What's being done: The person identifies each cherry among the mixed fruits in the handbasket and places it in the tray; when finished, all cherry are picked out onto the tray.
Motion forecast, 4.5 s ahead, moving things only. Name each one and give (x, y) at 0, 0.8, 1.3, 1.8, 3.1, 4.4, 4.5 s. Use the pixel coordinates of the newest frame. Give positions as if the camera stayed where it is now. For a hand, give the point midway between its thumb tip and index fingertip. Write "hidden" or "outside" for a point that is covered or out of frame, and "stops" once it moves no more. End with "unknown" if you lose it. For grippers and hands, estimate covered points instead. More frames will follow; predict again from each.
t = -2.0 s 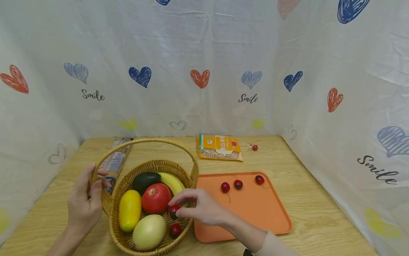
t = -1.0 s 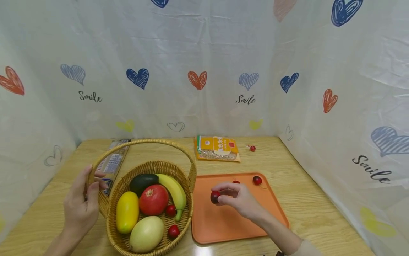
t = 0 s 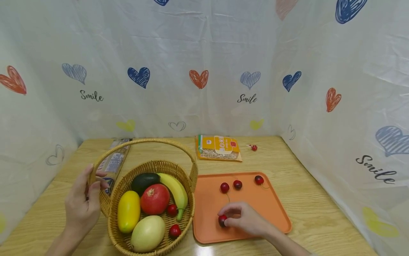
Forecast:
right hand: (219, 221) (221, 227) (222, 224) (222, 210) (168, 207) (168, 210) (169, 211)

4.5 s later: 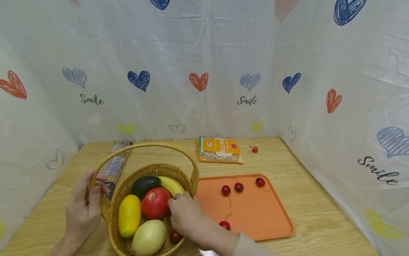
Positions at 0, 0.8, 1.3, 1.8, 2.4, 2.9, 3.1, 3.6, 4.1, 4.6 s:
dark red cherry: hidden hidden hidden (167, 222) (166, 212) (178, 203) (184, 202) (207, 194) (228, 193) (244, 196)
right hand: (170, 215) (167, 232) (165, 231) (164, 227) (160, 216) (172, 206) (180, 204) (205, 196) (225, 195) (242, 197)

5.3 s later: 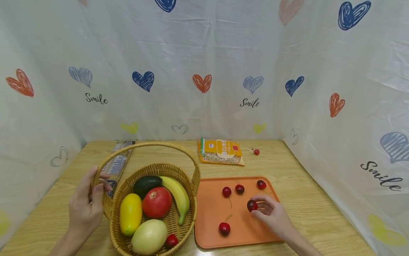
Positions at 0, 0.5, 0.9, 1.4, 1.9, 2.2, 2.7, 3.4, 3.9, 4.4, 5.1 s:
dark red cherry: (252, 206) (250, 214) (249, 219) stops
right hand: (250, 207) (247, 216) (246, 221) (245, 212) (231, 202) (214, 202) (177, 213) (165, 220) (155, 233) (160, 233) (164, 246)

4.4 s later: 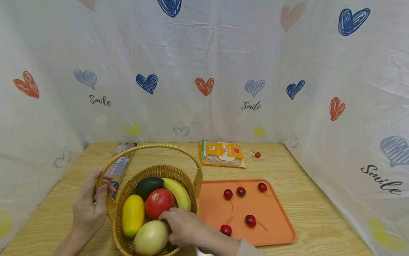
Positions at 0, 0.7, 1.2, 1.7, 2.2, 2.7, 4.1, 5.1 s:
red cherry: hidden hidden hidden (172, 231) (172, 220) (186, 206) (277, 212) (274, 220)
right hand: (162, 234) (166, 247) (166, 247) (168, 238) (164, 223) (181, 207) (275, 212) (272, 220)

